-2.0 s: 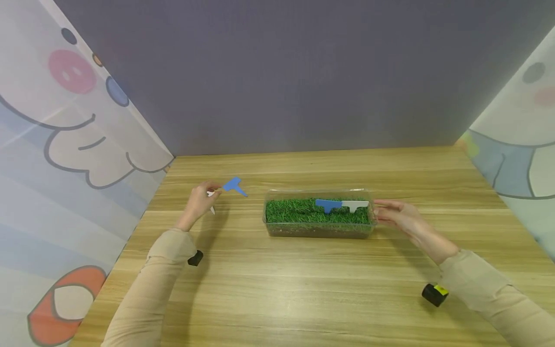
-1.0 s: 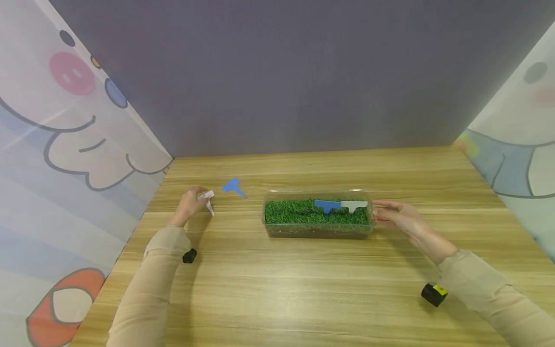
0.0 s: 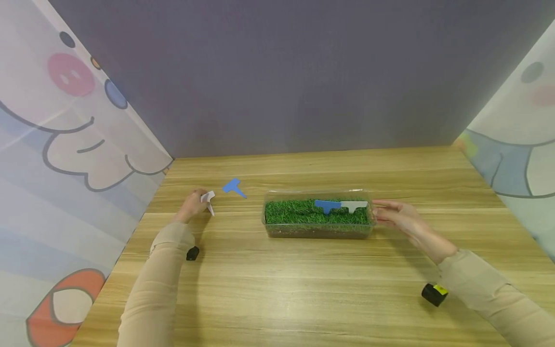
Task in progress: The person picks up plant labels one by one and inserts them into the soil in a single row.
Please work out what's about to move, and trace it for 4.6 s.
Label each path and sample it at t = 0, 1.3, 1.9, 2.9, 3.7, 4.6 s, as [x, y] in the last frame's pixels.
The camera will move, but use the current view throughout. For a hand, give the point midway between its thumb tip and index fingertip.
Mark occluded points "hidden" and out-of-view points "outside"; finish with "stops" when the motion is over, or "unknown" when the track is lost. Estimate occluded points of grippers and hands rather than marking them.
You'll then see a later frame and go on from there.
white T-shaped plant label: [208, 200] [208, 203] [206, 206] [207, 201] [219, 190] [243, 179]
left hand: [202, 199] [202, 205] [201, 210] [205, 194] [218, 183] [245, 172]

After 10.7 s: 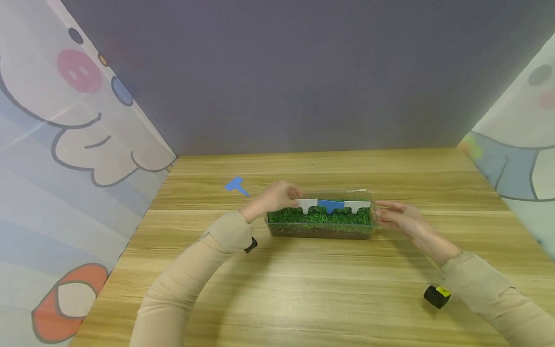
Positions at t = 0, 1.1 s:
left hand: [301, 203] [265, 184]

